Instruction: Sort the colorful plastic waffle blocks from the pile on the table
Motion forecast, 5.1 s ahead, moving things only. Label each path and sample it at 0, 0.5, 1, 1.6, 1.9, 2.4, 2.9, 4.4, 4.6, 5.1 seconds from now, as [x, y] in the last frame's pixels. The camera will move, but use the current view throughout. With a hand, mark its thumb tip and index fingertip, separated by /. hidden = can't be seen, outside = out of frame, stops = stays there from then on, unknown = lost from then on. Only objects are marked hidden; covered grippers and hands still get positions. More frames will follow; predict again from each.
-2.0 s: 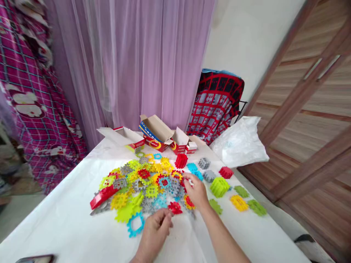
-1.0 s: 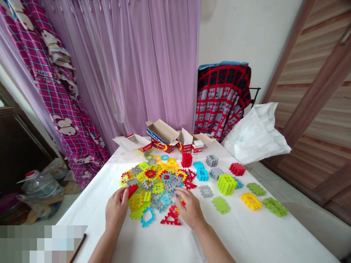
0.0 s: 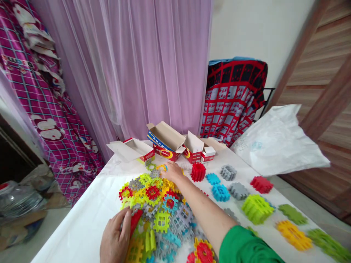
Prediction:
pile of colorful waffle blocks: [162, 212] [162, 212] [162, 212] [162, 212] [162, 212] [162, 212] [162, 212] [164, 221] [164, 221] [161, 221]
yellow open waffle block: [161, 169] [162, 171] [162, 196] [162, 196] [162, 196] [162, 196] [162, 196] hidden hidden hidden
lime green open waffle block: [151, 167] [151, 167] [151, 167] [158, 165] hidden hidden hidden hidden hidden hidden
blue open waffle block: [170, 167] [170, 167] [170, 167] [170, 167] [170, 167] [168, 165] [186, 240] stops
red curved plastic piece: [135, 219] [135, 219] [135, 219] [135, 219] [135, 219] [135, 219] [135, 219] [130, 236] [139, 237] [126, 254]
left hand: [129, 214]/[132, 211] [129, 213]/[132, 210] [130, 213]/[134, 211] [130, 213]/[133, 212] [130, 213]/[134, 212] [130, 213]/[134, 212] [130, 213]/[134, 211] [134, 231]/[131, 213] [141, 243]/[137, 221] [145, 179]/[147, 175]
right hand: [163, 171]/[164, 166] [163, 168]/[163, 166] [158, 169]/[159, 171] [159, 167]/[159, 167] [171, 169]/[168, 165] [170, 166]/[168, 164] [170, 177]/[171, 173] outside/[202, 232] [196, 261]/[194, 230] [209, 221]/[201, 214]

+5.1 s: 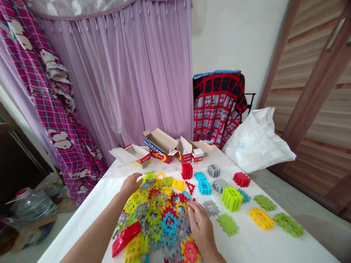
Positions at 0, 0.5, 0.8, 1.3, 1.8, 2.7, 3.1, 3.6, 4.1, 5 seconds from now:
pile of colorful waffle blocks: [154, 213] [155, 213] [156, 213] [157, 212] [156, 207] [153, 208] stops
gray waffle block: hidden hidden hidden hidden hidden [198, 215] [198, 220] [205, 226] stops
left hand: [141, 179]/[143, 176] [151, 177]/[150, 173] [150, 182]/[150, 180] [166, 259]/[164, 215] [173, 236]/[170, 218] [163, 247]/[164, 231] stops
right hand: [190, 209]/[185, 205] [189, 208]/[184, 208] [190, 208]/[184, 208] [193, 207]/[187, 206] [198, 214]/[193, 210] [201, 222]/[193, 204] [202, 219]/[200, 210] [221, 235]/[205, 226] [210, 238]/[205, 232] [210, 235]/[206, 234]

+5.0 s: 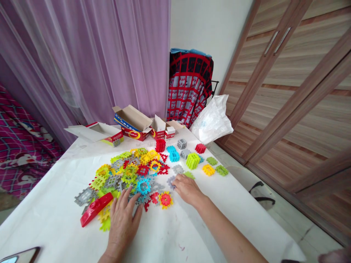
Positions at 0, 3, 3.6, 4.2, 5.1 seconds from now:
gray waffle block: [172, 182] [184, 154] stops
gray open waffle block: hidden hidden hidden [150, 181] [166, 181]
left hand: [137, 203]/[139, 195] [136, 208]/[141, 195] [136, 204]/[139, 193] [128, 197]/[128, 191] [129, 198]/[130, 191]
right hand: [176, 187]/[173, 188] [183, 153]/[180, 155] [159, 187]/[155, 182] [150, 187]/[149, 177] [175, 181]/[175, 187]

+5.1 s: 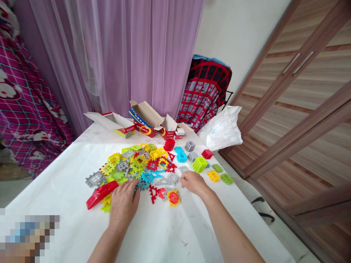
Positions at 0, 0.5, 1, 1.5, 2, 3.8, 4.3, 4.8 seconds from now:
gray open waffle block: [173, 178] [172, 178] [178, 171] [190, 144] stops
left hand: [138, 188]/[139, 182] [138, 189]/[139, 182] [138, 189]/[138, 182] [137, 193]/[139, 183] [135, 195]/[138, 183] unknown
right hand: [182, 180]/[181, 185] [179, 181]/[178, 183] [183, 174]/[180, 174] [196, 144]/[193, 144] [195, 144]/[193, 145] [195, 145]/[193, 145] [198, 143]/[195, 143] [187, 171]/[183, 172]

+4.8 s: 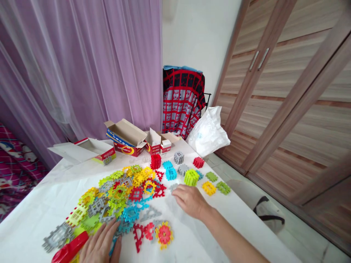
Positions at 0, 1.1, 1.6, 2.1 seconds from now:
left hand: [117, 238]/[120, 223] [128, 212]/[126, 198] unknown
right hand: [177, 193]/[173, 195] [194, 192]/[187, 190] [200, 190]/[200, 203] [196, 193]/[198, 205]

